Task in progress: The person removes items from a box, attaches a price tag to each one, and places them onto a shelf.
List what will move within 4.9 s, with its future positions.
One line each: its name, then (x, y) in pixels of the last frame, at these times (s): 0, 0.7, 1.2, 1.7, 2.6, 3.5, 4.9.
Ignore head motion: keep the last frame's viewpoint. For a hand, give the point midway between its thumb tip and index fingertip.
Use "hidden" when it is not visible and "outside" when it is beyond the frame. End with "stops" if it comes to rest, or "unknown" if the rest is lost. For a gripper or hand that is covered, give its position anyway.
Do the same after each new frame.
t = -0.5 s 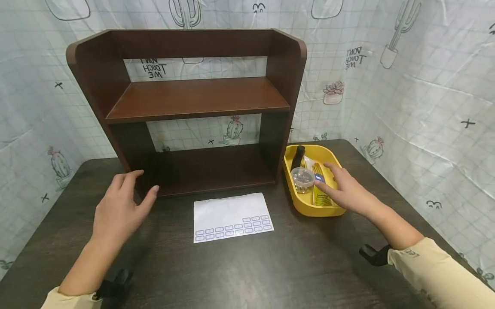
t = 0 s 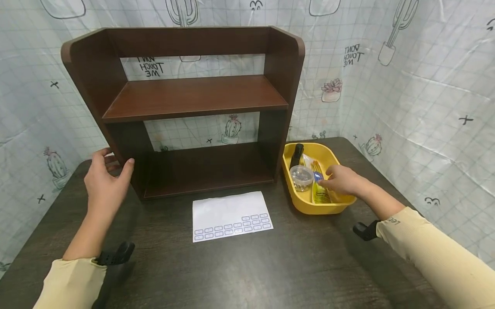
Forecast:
yellow pack of paint brushes: (318, 181) (317, 181) (317, 181) (317, 181) (326, 164) (297, 187) (257, 190)
left hand: (132, 154) (134, 155) (135, 156) (134, 157) (134, 157) (135, 155) (184, 190)
right hand: (330, 181) (326, 187) (324, 187) (324, 186) (337, 162) (303, 182) (267, 187)

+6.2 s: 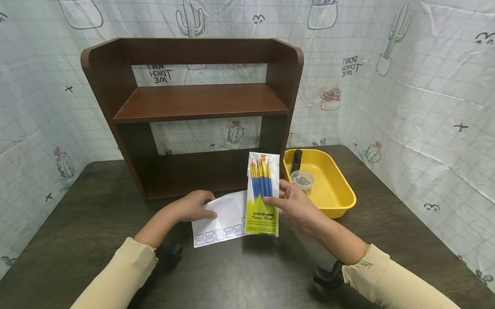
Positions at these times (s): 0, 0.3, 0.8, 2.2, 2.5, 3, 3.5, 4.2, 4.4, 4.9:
yellow pack of paint brushes: (263, 194) (259, 199) (255, 218) (252, 231) stops
white sheet of price labels: (230, 216) (225, 204) (206, 182) (224, 185) (229, 184) (225, 155) (215, 159) (210, 166) (209, 168) (207, 170)
left hand: (224, 211) (218, 201) (201, 180) (216, 180) (216, 175) (211, 158) (240, 171) (241, 172) (242, 173) (243, 176)
right hand: (273, 191) (269, 198) (263, 215) (264, 186) (269, 183) (267, 162) (260, 165) (260, 167) (253, 169) (250, 174)

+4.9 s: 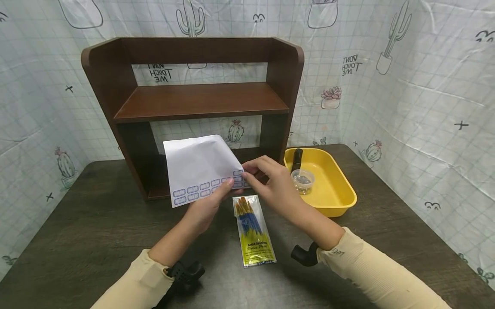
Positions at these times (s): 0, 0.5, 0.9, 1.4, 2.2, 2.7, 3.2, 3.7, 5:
white sheet of price labels: (207, 169) (209, 171) (210, 171) (210, 171) (211, 171) (215, 156) (214, 157) (208, 157) (179, 236)
left hand: (244, 175) (244, 178) (244, 178) (243, 179) (244, 181) (236, 171) (235, 175) (223, 173) (182, 220)
right hand: (251, 173) (253, 176) (253, 177) (253, 178) (253, 179) (252, 180) (252, 182) (258, 182) (271, 198)

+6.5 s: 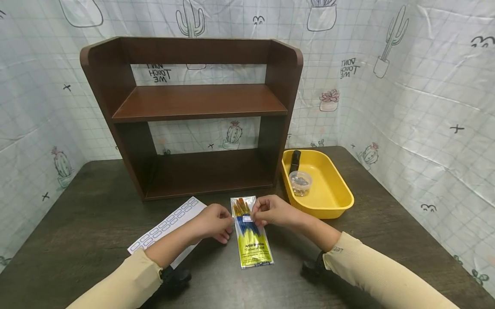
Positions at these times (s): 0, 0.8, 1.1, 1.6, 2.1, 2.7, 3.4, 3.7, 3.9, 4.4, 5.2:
yellow pack of paint brushes: (251, 231) (251, 231) (251, 231) (251, 230) (251, 229) (251, 229) (251, 230) (251, 230) (251, 230) (250, 228) (236, 204)
left hand: (243, 222) (246, 221) (248, 222) (247, 222) (247, 221) (247, 222) (248, 222) (248, 222) (248, 222) (246, 219) (232, 197)

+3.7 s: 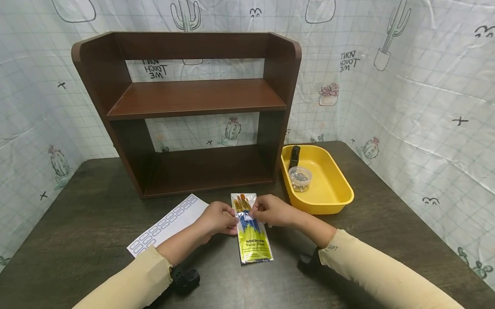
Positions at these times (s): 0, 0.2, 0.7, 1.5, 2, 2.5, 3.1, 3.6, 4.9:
yellow pack of paint brushes: (251, 227) (251, 227) (249, 225) (235, 201) (228, 192) (223, 185) (216, 172) (214, 138) (205, 90)
left hand: (247, 219) (247, 219) (245, 216) (231, 194) (224, 186) (195, 167) (130, 143) (136, 149) (136, 151)
right hand: (261, 215) (262, 215) (263, 214) (259, 219) (255, 217) (251, 212) (248, 202) (244, 171) (221, 102)

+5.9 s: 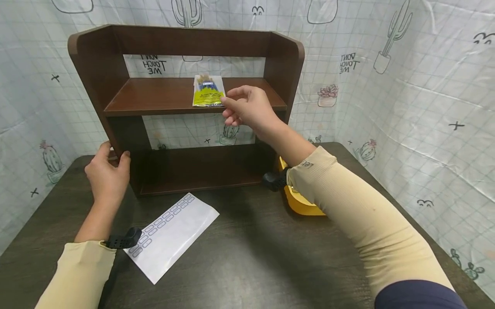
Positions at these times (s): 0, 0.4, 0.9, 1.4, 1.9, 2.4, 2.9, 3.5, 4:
right hand: (232, 99) (248, 132) (293, 154) (308, 150) (303, 153) (303, 158) (302, 157) (302, 160) (307, 154)

